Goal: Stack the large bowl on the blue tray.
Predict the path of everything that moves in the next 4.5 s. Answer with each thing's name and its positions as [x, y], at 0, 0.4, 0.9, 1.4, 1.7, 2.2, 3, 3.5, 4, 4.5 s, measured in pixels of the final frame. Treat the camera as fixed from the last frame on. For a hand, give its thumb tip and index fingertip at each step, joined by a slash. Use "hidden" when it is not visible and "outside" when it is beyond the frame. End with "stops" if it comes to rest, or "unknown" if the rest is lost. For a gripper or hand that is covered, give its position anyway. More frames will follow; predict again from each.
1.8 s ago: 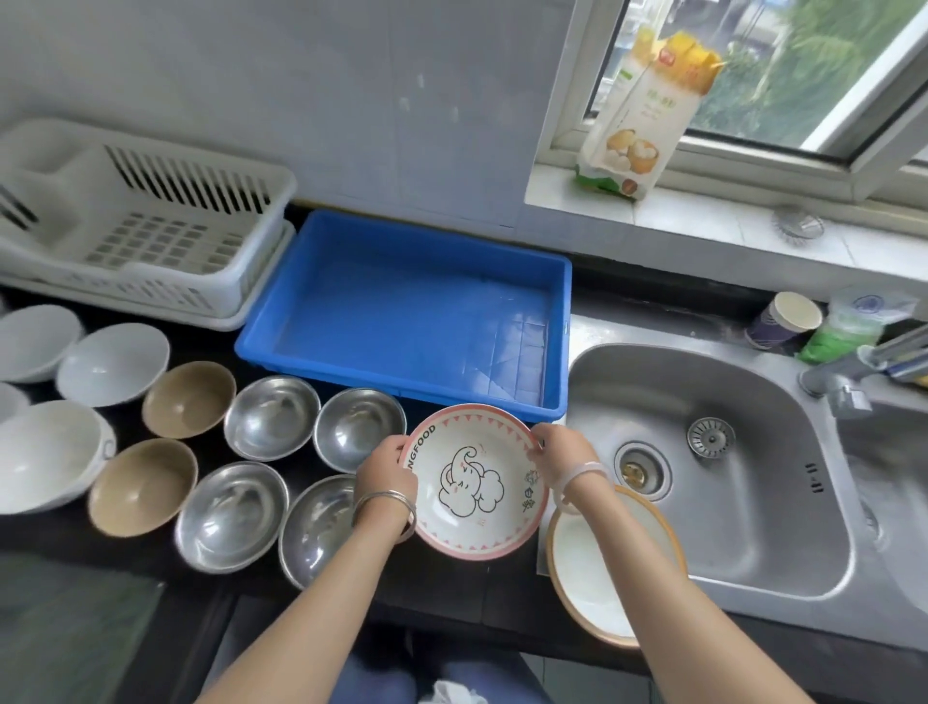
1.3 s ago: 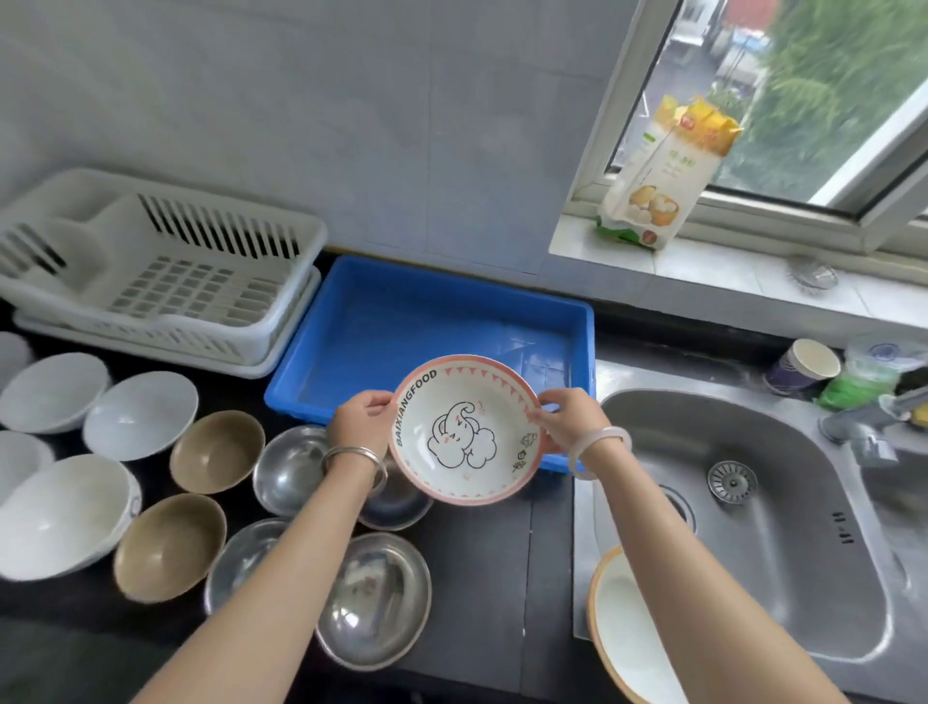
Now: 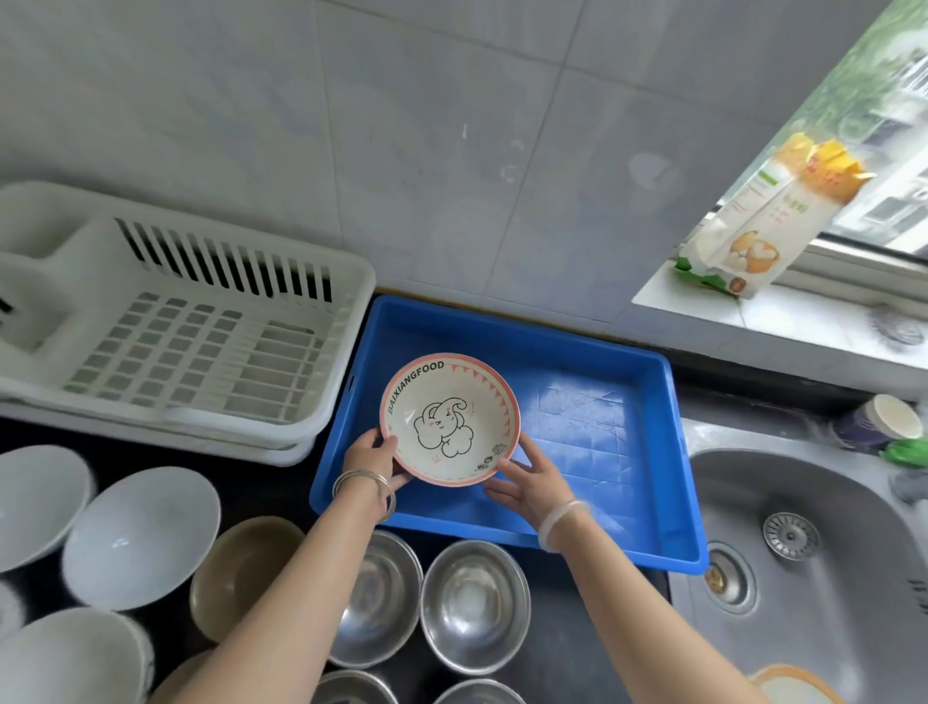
pink-rimmed elephant bowl: [450, 420] [433, 379] [433, 375] [436, 388] stops
orange-rimmed large bowl: [795, 688] [795, 688] [795, 688] [795, 688] [795, 688] outside [556, 462] [449, 366] [436, 367] [437, 368]
left hand: [396, 440]/[397, 428] [386, 406]/[391, 401] [389, 410]/[395, 400] [543, 516]/[531, 492] [734, 691]/[705, 640] outside/[737, 687] [494, 474]/[500, 472] [392, 385]/[396, 370] [384, 383]/[388, 366] [393, 396]/[399, 384]
right hand: [490, 458]/[504, 426] [470, 418]/[487, 395] [475, 410]/[483, 392] [632, 514]/[616, 495] outside/[804, 656] outside [634, 470]/[623, 447] [514, 372]/[498, 366] [497, 373]/[481, 360] [498, 372]/[495, 360]

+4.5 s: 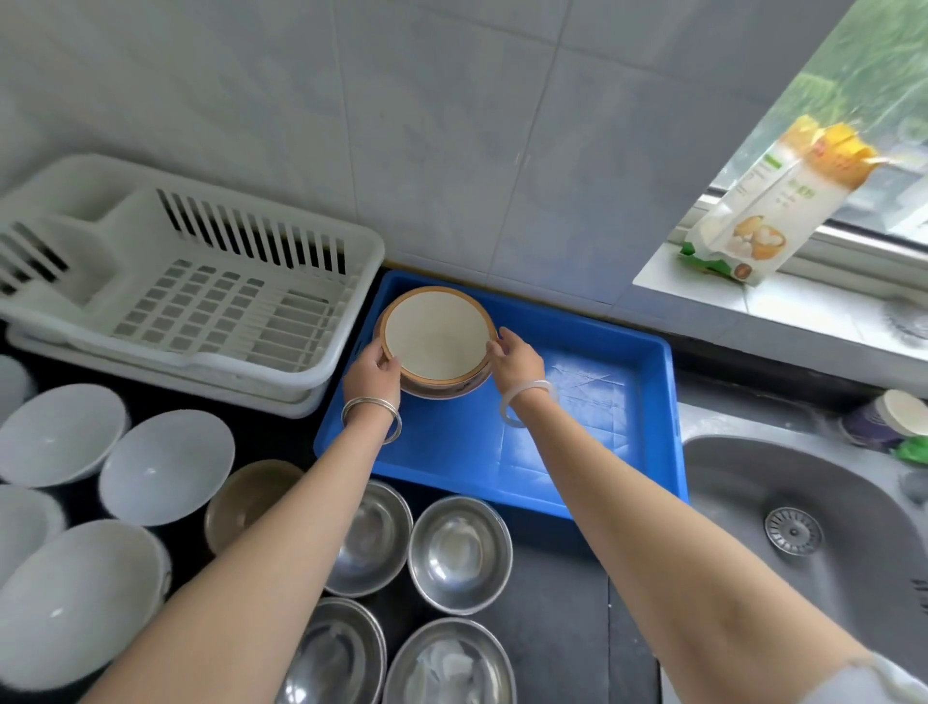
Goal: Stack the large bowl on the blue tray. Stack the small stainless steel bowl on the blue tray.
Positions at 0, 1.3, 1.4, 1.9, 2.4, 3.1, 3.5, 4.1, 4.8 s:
small stainless steel bowl: [460, 554] [481, 565] [492, 567] [519, 631] [508, 628] [538, 541] [557, 424] [547, 391] [549, 355]
stainless steel bowl: [450, 666] [453, 689] [465, 679] [494, 634] [492, 629] [532, 551] [551, 432] [542, 399] [543, 361]
left hand: [394, 358]/[401, 348] [421, 622]/[437, 616] [432, 618]/[439, 610] [442, 583]/[452, 577] [448, 623]/[443, 593] [479, 533]/[478, 513] [510, 414]/[511, 406] [508, 397]/[507, 394] [520, 380]/[512, 367]
right hand: [495, 342]/[494, 333] [532, 580]/[519, 582] [544, 581]/[532, 586] [571, 618]/[566, 625] [548, 615]/[557, 611] [582, 541]/[572, 518] [593, 429]/[588, 419] [579, 406]/[578, 396] [567, 386]/[574, 373]

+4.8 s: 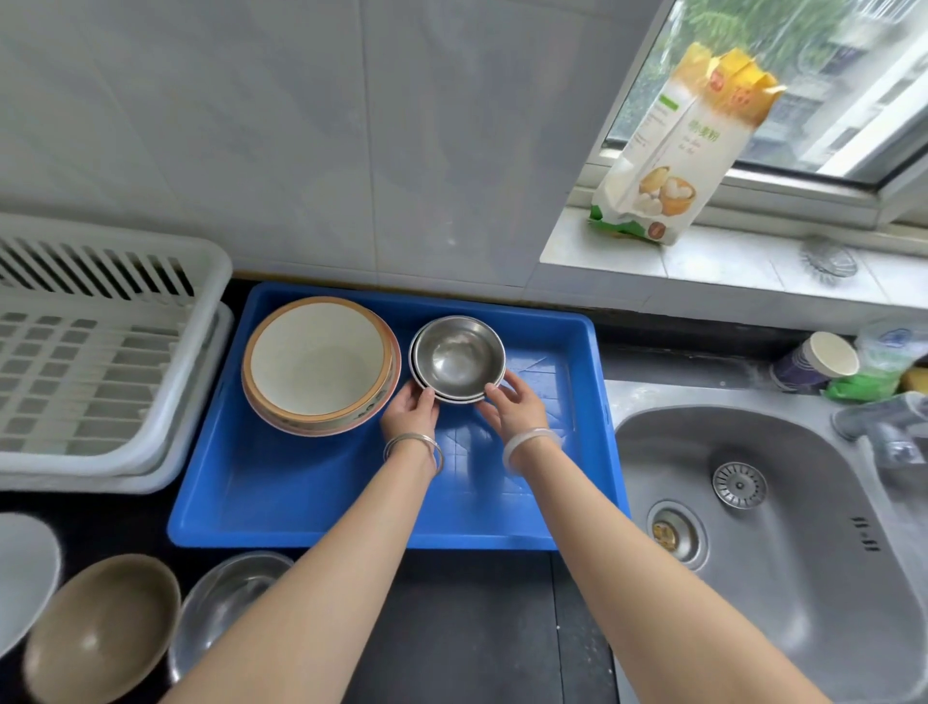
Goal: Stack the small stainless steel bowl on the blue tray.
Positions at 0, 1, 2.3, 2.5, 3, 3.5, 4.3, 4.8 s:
small stainless steel bowl: [225, 610] [225, 610] outside outside [305, 692] [428, 460] [464, 347] [460, 349]
stainless steel bowl: outside outside outside outside outside [420, 481] [465, 357] [463, 357]
left hand: [431, 391]/[422, 375] [388, 517]/[371, 483] outside outside outside/[236, 700] [366, 476]/[367, 447] [424, 363]/[427, 348] [435, 375]/[417, 346]
right hand: [485, 388]/[494, 370] [481, 489]/[462, 498] [353, 689]/[332, 662] [357, 700]/[341, 683] [361, 665]/[357, 626] [488, 455]/[478, 440] [505, 351]/[493, 353] [503, 349]/[496, 358]

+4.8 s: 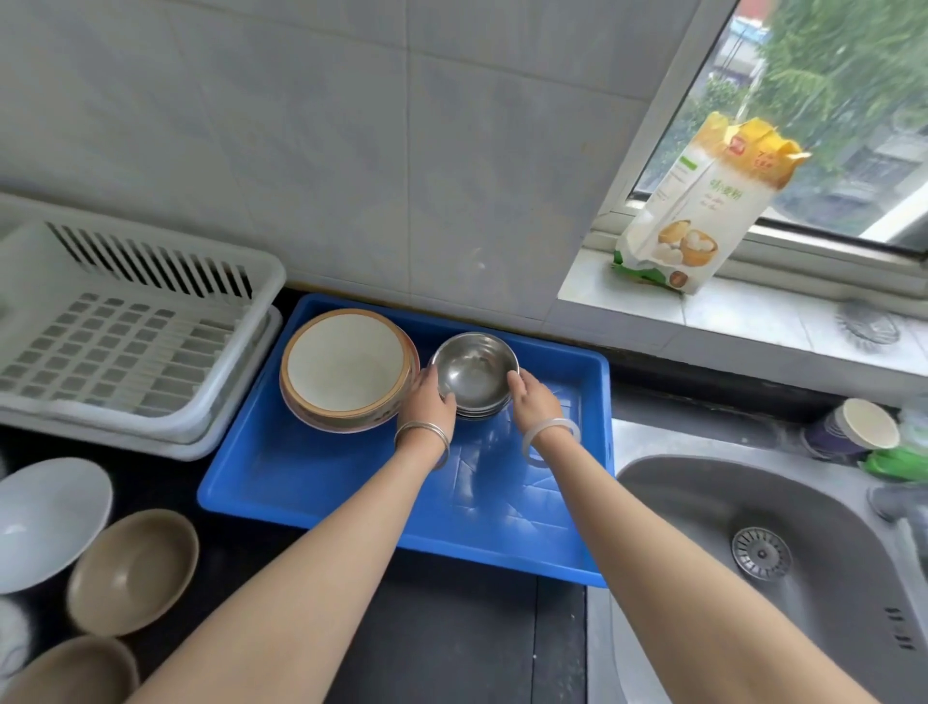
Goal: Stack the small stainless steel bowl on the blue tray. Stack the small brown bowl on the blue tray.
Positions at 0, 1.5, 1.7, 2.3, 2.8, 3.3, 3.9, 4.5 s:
small brown bowl: [133, 570] [118, 641] [101, 690] [121, 694] [302, 521] [533, 449] [550, 413] [553, 390]
small brown bowl: [72, 674] [134, 698] [140, 697] [141, 687] [313, 520] [531, 453] [549, 417] [553, 394]
left hand: [447, 391]/[435, 363] outside outside outside [240, 550]/[254, 530] [491, 462]/[497, 449] [527, 432]/[541, 429] [535, 412]/[540, 402]
right hand: [513, 375]/[508, 384] [162, 614]/[157, 591] [153, 643]/[145, 630] [160, 665]/[171, 631] [346, 517]/[334, 492] [563, 474]/[552, 460] [568, 446]/[558, 436] [572, 413]/[567, 404]

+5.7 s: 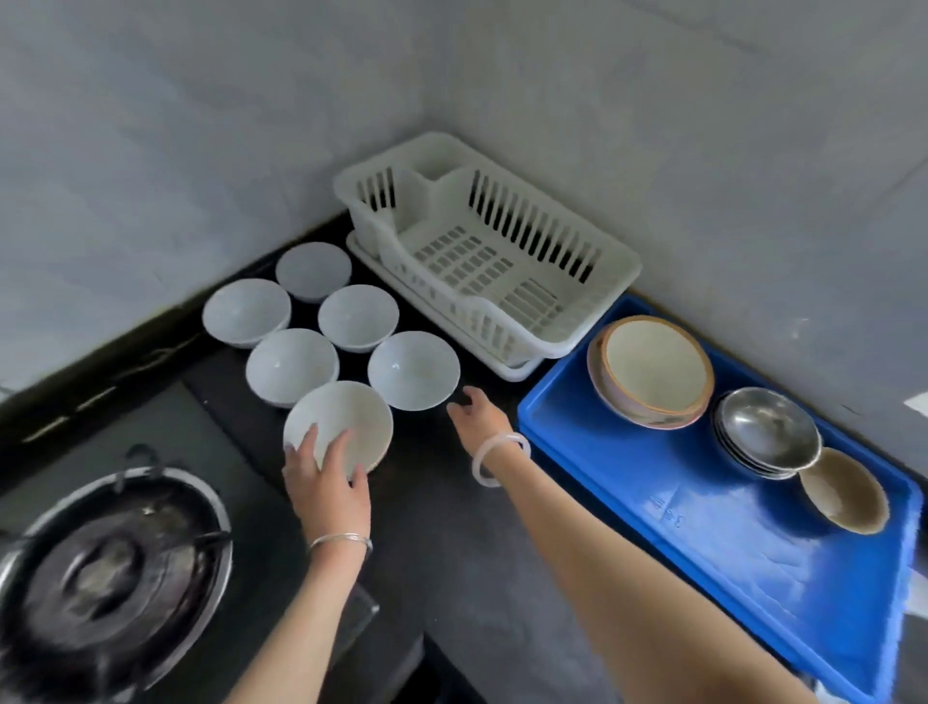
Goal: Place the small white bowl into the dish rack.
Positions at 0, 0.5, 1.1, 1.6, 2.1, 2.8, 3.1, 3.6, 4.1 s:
small white bowl: [413, 370] [423, 363] [331, 424] [340, 427] [343, 424] [462, 208] [474, 214] stops
white patterned bowl: [339, 428] [346, 432] [348, 441] [351, 438] [352, 434] [465, 228] stops
left hand: [354, 471]/[348, 438] [332, 469]/[280, 435] [284, 448]/[289, 433] [302, 457]/[299, 434] [295, 444]/[298, 426] [416, 213]/[422, 208] [435, 223]/[445, 218] [433, 225]/[444, 219] [431, 213]/[439, 220]
right hand: [450, 401]/[465, 386] [452, 393]/[457, 367] [388, 411]/[379, 418] [388, 417]/[389, 417] [383, 418]/[383, 406] [499, 212]/[498, 212] [503, 218]/[503, 225] [500, 224]/[498, 230] [503, 212]/[502, 224]

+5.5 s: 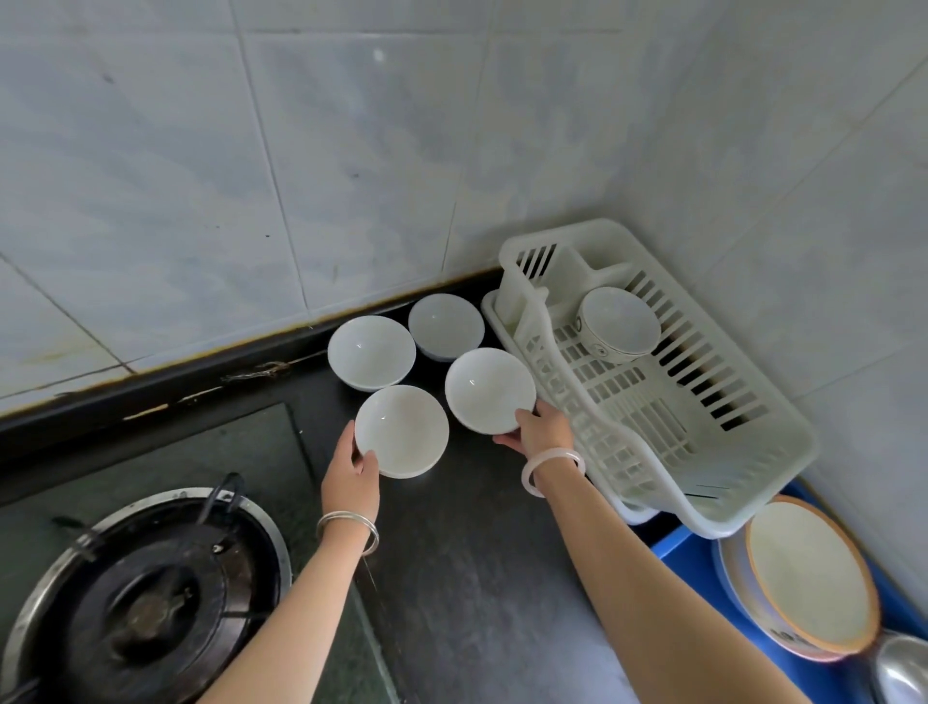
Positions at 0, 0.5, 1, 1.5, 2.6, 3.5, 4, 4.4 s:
small white bowl: [490, 390] [414, 412] [405, 424] [408, 429] [710, 391] [708, 404] stops
small white bowl: [402, 431] [397, 442] [401, 437] [406, 438] [698, 404] [698, 416] stops
left hand: [368, 454]/[359, 418] [349, 429]/[363, 416] [358, 438]/[359, 419] [366, 435]/[365, 415] [660, 387]/[670, 372] [662, 405]/[662, 392] [623, 361]/[627, 347] [434, 369]/[418, 339]
right hand: [517, 417]/[517, 399] [453, 412]/[449, 406] [442, 420]/[445, 427] [441, 431]/[446, 416] [736, 389]/[728, 401] [730, 393]/[731, 423] [710, 356]/[688, 362] [517, 356]/[514, 354]

